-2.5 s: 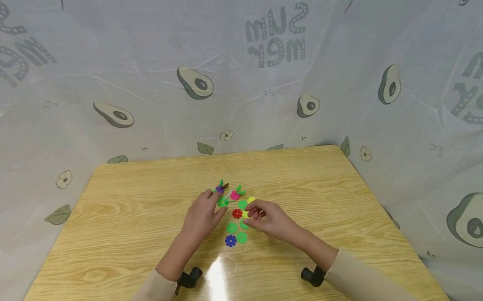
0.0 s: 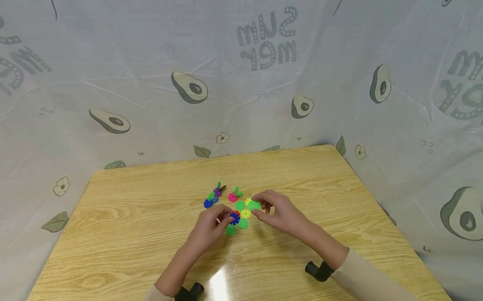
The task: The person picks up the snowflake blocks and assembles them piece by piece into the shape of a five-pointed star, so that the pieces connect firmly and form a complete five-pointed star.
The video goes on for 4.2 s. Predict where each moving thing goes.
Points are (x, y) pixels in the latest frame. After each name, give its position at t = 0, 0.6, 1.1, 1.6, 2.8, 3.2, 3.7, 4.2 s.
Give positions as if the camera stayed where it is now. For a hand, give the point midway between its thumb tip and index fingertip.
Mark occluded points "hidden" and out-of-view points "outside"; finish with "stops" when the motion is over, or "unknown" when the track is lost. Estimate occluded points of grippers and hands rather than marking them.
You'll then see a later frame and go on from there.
blue snowflake block: (234, 219) (236, 209) (236, 209) (233, 204) (229, 200) (229, 200) (232, 202) (233, 205)
green snowflake block: (254, 206) (249, 209) (247, 208) (243, 203) (237, 195) (236, 194) (240, 196) (242, 200)
green snowflake block: (243, 223) (243, 223) (243, 223) (243, 223) (243, 226) (249, 207) (247, 203) (244, 206)
left hand: (239, 218) (240, 209) (240, 209) (235, 204) (232, 200) (231, 200) (235, 202) (237, 205)
right hand: (257, 208) (252, 211) (250, 209) (246, 204) (247, 227) (251, 209) (251, 204) (248, 207)

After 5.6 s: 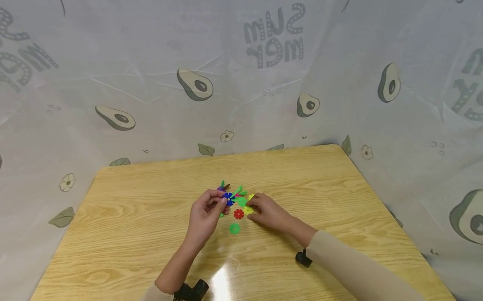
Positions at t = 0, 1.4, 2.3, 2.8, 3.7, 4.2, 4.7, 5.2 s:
yellow snowflake block: (248, 210) (257, 200) (254, 202) (252, 204) (253, 205) (251, 205) stops
right hand: (252, 211) (259, 201) (257, 205) (254, 207) (254, 208) (252, 207) stops

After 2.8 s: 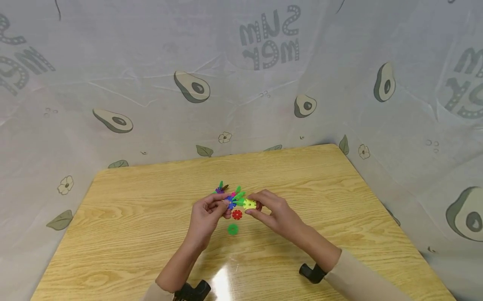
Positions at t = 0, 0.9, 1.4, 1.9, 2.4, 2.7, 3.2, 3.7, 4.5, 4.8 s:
blue snowflake block: (231, 202) (231, 202) (230, 202) (228, 200) (227, 197) (227, 196) (225, 196) (224, 198) (216, 196) (210, 195)
green snowflake block: (239, 196) (240, 196) (240, 195) (238, 195) (238, 193) (239, 193) (236, 194) (231, 193) (224, 190) (218, 188)
green snowflake block: (239, 202) (240, 203) (239, 203) (237, 202) (236, 201) (236, 201) (236, 199) (234, 200) (225, 196) (218, 196)
yellow snowflake block: (250, 204) (250, 205) (249, 205) (246, 206) (246, 203) (245, 202) (244, 201) (241, 202) (235, 197) (228, 197)
left hand: (234, 200) (234, 199) (233, 198) (232, 196) (236, 194) (236, 193) (235, 192) (234, 194) (230, 192) (223, 193)
right hand: (252, 207) (252, 208) (250, 207) (249, 207) (249, 204) (248, 204) (247, 203) (244, 205) (238, 198) (239, 195)

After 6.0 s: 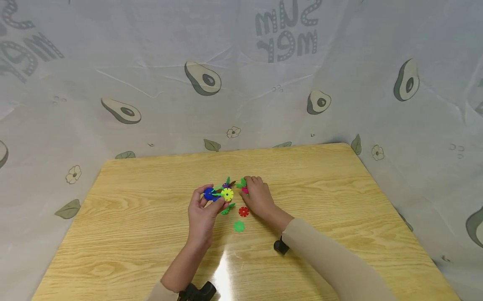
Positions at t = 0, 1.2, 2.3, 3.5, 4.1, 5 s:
yellow snowflake block: (227, 195) (235, 191) (237, 190) (236, 192) (234, 192) (231, 188)
pink and green snowflake block cluster: (244, 187) (250, 197) (256, 199) (255, 198) (253, 199) (245, 203)
left hand: (224, 192) (231, 189) (230, 187) (236, 188) (237, 190) (232, 186)
right hand: (246, 186) (253, 193) (253, 194) (252, 194) (249, 195) (246, 198)

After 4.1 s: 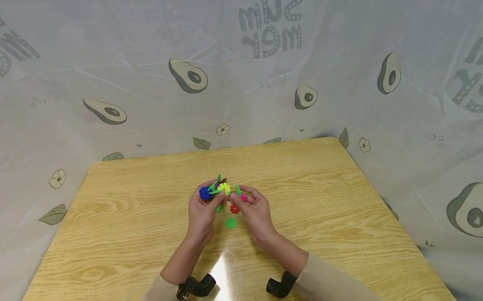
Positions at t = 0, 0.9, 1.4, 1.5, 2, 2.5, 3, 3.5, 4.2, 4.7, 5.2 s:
blue snowflake block: (205, 193) (202, 188) (205, 180) (206, 178) (206, 173) (206, 170) (203, 170) (199, 171) (204, 172) (209, 174) (213, 175)
green snowflake block: (215, 186) (210, 181) (214, 176) (215, 173) (215, 169) (215, 167) (211, 168) (209, 168) (213, 170) (218, 172) (222, 174)
green snowflake block: (214, 192) (212, 187) (214, 182) (214, 180) (214, 176) (214, 174) (210, 174) (207, 175) (212, 177) (216, 178) (219, 179)
yellow snowflake block: (224, 189) (220, 186) (223, 183) (223, 181) (223, 179) (222, 178) (219, 178) (216, 178) (219, 181) (223, 183) (226, 185)
pink and green snowflake block cluster: (241, 195) (234, 200) (233, 197) (233, 196) (233, 197) (232, 196) (227, 195) (224, 194) (225, 197) (228, 200) (230, 204)
left hand: (226, 187) (221, 183) (219, 184) (221, 185) (232, 186) (232, 185) (227, 186) (224, 185) (229, 190) (231, 192) (234, 195)
right hand: (239, 191) (235, 195) (236, 196) (236, 194) (235, 194) (233, 194) (247, 184) (254, 189) (255, 191) (251, 188) (246, 191)

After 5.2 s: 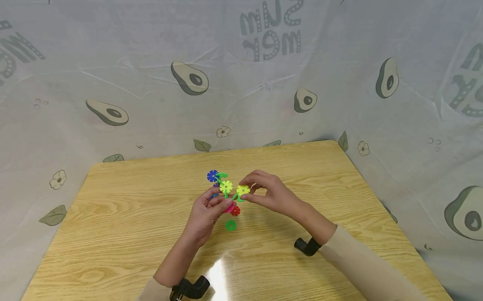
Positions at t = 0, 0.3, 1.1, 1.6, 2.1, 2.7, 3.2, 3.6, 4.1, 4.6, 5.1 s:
green and white snowflake block cluster: (215, 207) (215, 207) (215, 207) (215, 207) (215, 207) (216, 203) (217, 199) (219, 199) (234, 190) (237, 191) (240, 193)
blue snowflake block: (213, 176) (214, 176) (213, 172) (208, 169) (186, 168) (186, 169) (187, 169) (189, 169) (194, 167) (201, 167) (207, 166)
green snowflake block: (222, 176) (223, 177) (222, 174) (217, 172) (196, 169) (195, 170) (196, 170) (199, 169) (203, 170) (210, 170) (216, 170)
green snowflake block: (219, 181) (220, 182) (218, 178) (212, 175) (192, 174) (192, 175) (193, 175) (195, 175) (199, 174) (206, 173) (211, 173)
yellow snowflake block: (226, 186) (227, 189) (224, 186) (218, 183) (197, 181) (197, 181) (199, 181) (201, 182) (204, 181) (210, 181) (214, 182)
pink and green snowflake block cluster: (229, 205) (228, 208) (222, 208) (209, 199) (192, 197) (192, 197) (194, 197) (195, 197) (198, 196) (204, 197) (207, 197)
yellow snowflake block: (243, 191) (241, 195) (235, 195) (228, 192) (208, 187) (208, 187) (210, 187) (212, 187) (215, 187) (221, 188) (224, 191)
left hand: (234, 197) (235, 198) (230, 195) (225, 191) (207, 188) (206, 188) (208, 189) (210, 188) (215, 187) (220, 189) (223, 187)
right hand: (246, 193) (244, 196) (239, 197) (231, 195) (227, 208) (222, 203) (220, 198) (220, 198) (237, 191) stops

